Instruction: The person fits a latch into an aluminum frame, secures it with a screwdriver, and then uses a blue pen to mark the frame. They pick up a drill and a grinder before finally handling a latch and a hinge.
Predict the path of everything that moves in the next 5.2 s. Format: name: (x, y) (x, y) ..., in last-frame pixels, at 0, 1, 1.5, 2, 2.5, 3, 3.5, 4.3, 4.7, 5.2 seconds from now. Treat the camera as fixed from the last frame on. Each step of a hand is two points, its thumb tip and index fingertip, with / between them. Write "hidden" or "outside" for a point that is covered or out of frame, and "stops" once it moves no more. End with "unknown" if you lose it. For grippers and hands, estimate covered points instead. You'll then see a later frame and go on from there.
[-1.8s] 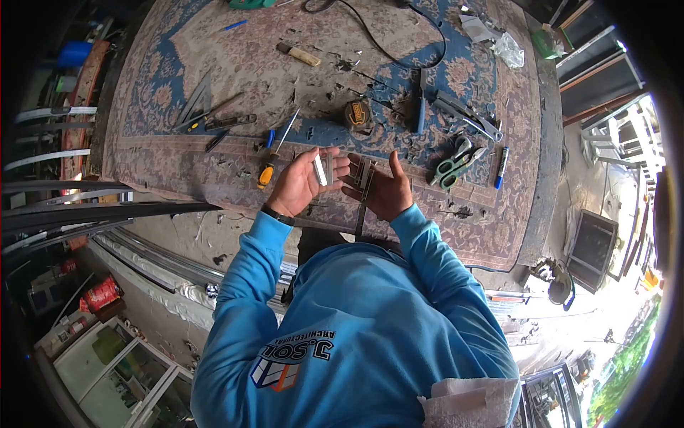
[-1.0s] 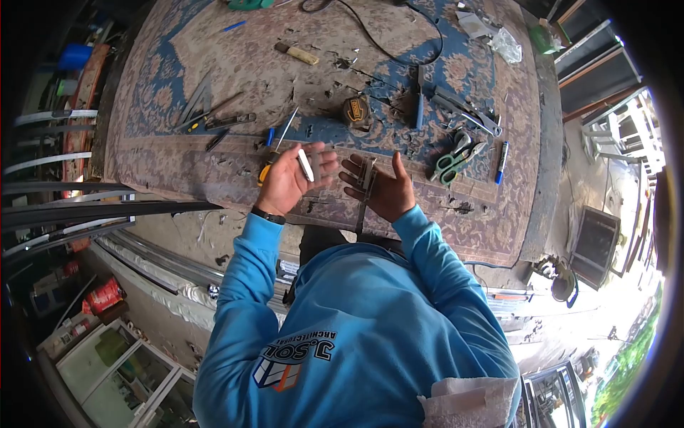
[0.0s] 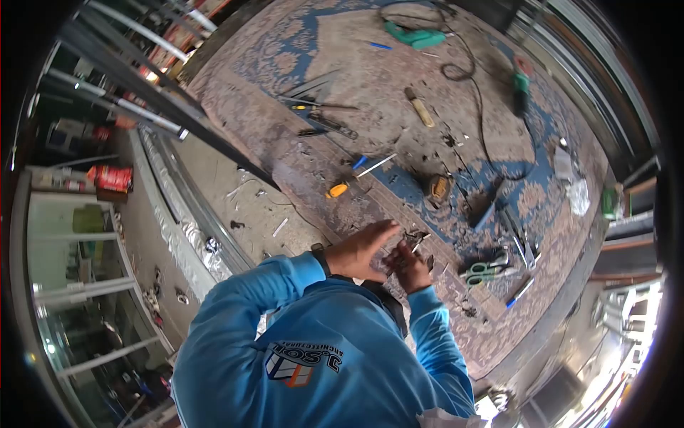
black aluminum window frame: (176, 112) (176, 112) (176, 112) (176, 112) (176, 112) (176, 112) (176, 112) (176, 112) (176, 112) (202, 147)
left hand: (386, 272)/(401, 227) (234, 235)/(234, 212) (258, 241)/(255, 227) (277, 221)/(273, 214) (265, 218)/(260, 210) (268, 220)/(262, 213) (272, 227)/(265, 215) (242, 257)/(245, 260) (255, 243)/(251, 241) (159, 82)/(154, 87)
right hand: (402, 244)/(397, 246) (250, 229)/(253, 226) (267, 241)/(268, 242) (345, 204)/(349, 206) (353, 158)/(351, 148) (339, 171)/(340, 170) (335, 167)/(335, 170) (171, 272)/(171, 269) (105, 295)/(104, 292) (212, 127)/(234, 105)

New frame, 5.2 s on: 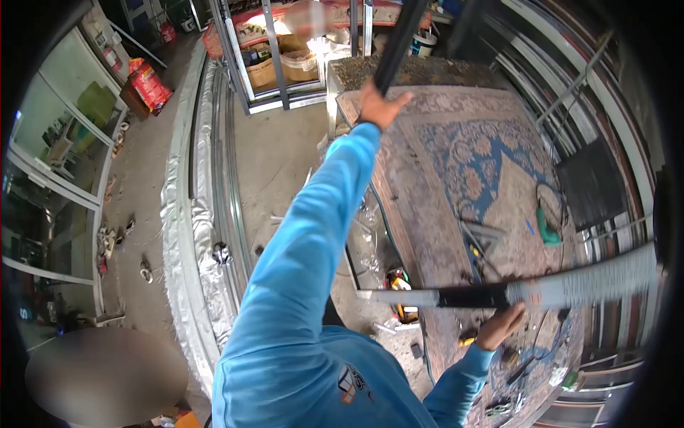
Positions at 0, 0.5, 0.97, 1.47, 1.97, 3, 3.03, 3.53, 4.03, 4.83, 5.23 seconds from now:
black aluminum window frame: (476, 296) (471, 269) (339, 25) outside outside outside outside hidden hidden hidden hidden
left hand: (406, 97)/(378, 84) outside/(296, 0) outside outside outside unknown
right hand: (517, 305)/(537, 302) (549, 231)/(526, 207) outside outside outside unknown

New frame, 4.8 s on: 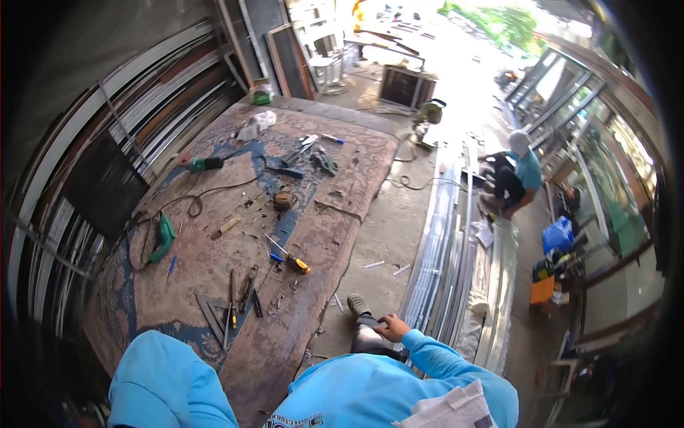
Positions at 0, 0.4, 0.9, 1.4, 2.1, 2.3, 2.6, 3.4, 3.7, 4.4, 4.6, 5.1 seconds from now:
yellow-handled screwdriver: (293, 259) (293, 259) (293, 259) (293, 259) (292, 257) (294, 247) (284, 239) (301, 240) stops
blue pen cap: (276, 257) (276, 257) (276, 257) (276, 257) (276, 257) (276, 257) (276, 257) (314, 265) (282, 255) (236, 255) (241, 256) hidden
blue pen: (172, 265) (172, 265) (172, 265) (172, 265) (172, 265) (172, 265) (172, 265) (173, 260) (191, 244) (217, 252) (224, 248) (254, 259)
flat file with yellow and black handle: (232, 306) (232, 306) (232, 306) (232, 306) (234, 294) (222, 292) (247, 302) (233, 318) stops
right hand: (375, 328)/(380, 321) (360, 230)/(359, 225) unknown

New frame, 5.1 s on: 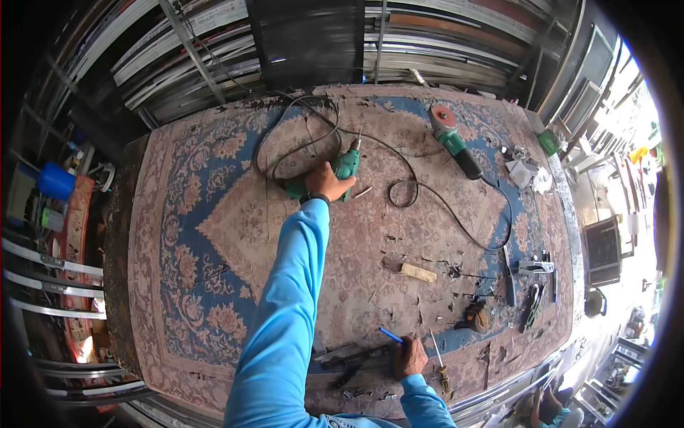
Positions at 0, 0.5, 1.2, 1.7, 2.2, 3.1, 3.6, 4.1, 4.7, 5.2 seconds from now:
blue pen: (393, 337) (393, 337) (405, 338) (312, 344) (341, 352) hidden hidden (346, 274) (52, 370) hidden
green electric drill: (343, 168) (342, 234) (366, 350) hidden outside (252, 350) (247, 352) (199, 396) hidden hidden
green and black angle grinder: (456, 146) (456, 146) (456, 146) (456, 146) (456, 146) (458, 148) (444, 146) (271, 222) hidden hidden
left hand: (354, 178)/(323, 159) (353, 256)/(326, 218) (371, 369)/(350, 331) unknown
right hand: (398, 344)/(405, 339) (401, 348)/(407, 342) (405, 348)/(413, 342) (294, 345)/(287, 344) (331, 358)/(331, 354) (484, 167)/(484, 160) (444, 165)/(444, 165) (297, 293)/(310, 250) unknown

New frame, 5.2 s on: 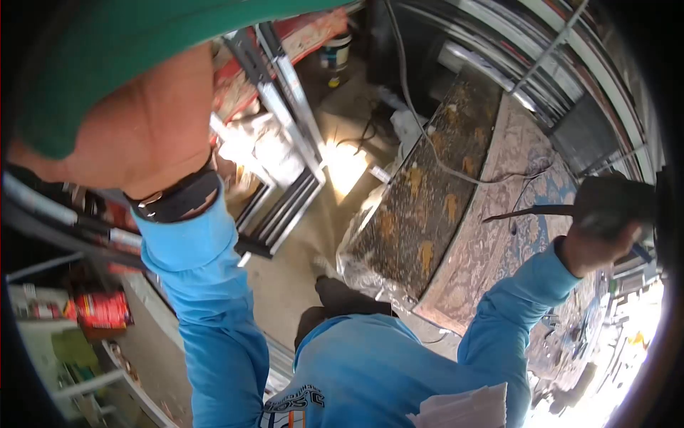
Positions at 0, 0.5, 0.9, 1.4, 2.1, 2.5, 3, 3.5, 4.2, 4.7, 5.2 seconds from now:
blue pen: (641, 253) hidden (590, 104) (434, 11) outside (302, 13) (283, 11) (371, 22) (440, 118) (414, 129) (417, 127)
green electric drill: (118, 43) outside outside outside outside (273, 21) (270, 19) outside hidden hidden hidden
green and black angle grinder: (618, 205) (637, 135) (583, 81) (534, 10) (335, 1) (288, 18) (270, 17) hidden hidden hidden hidden
right hand: (639, 225)/(635, 184) (632, 122)/(627, 121) (576, 87)/(582, 101) (530, 2)/(545, 8) outside (303, 14)/(306, 11) (286, 14)/(283, 8) (360, 17)/(356, 22) (438, 111)/(437, 114) (415, 123)/(411, 124) (419, 121)/(414, 126)

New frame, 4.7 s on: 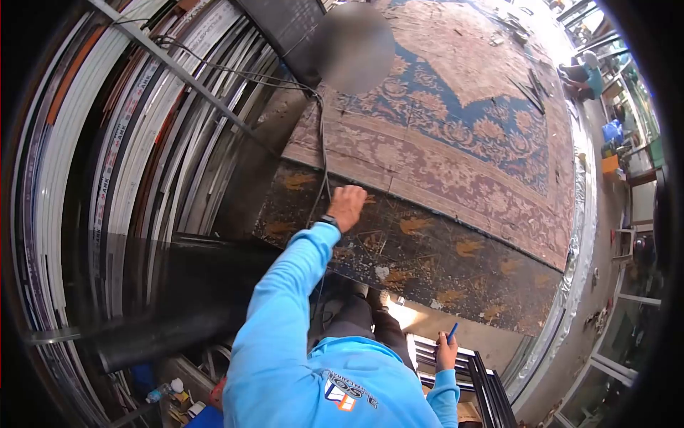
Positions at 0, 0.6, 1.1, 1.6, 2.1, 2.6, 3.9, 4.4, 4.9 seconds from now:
blue pen: (452, 333) (450, 330) (492, 369) (535, 376) (573, 328) (600, 281) (543, 81) (553, 63) (549, 56)
flat file with yellow and black handle: hidden hidden hidden hidden hidden (588, 121) (564, 74) (566, 59) (566, 50)
metal locking pliers: hidden hidden hidden hidden hidden hidden (539, 75) (550, 73) (559, 72)
left hand: (359, 202)/(360, 198) (317, 222)/(321, 217) (502, 296)/(501, 293) (536, 292)/(535, 275) (539, 290)/(538, 274) (568, 242)/(563, 239) (552, 84)/(551, 88) (552, 66)/(550, 71) (538, 81)/(533, 82)
right hand: (443, 332)/(440, 334) (441, 330)/(442, 330) (488, 364)/(483, 365) (534, 372)/(531, 372) (571, 327)/(568, 329) (597, 280)/(596, 283) (547, 85)/(543, 82) (556, 64)/(553, 68) (552, 62)/(548, 59)

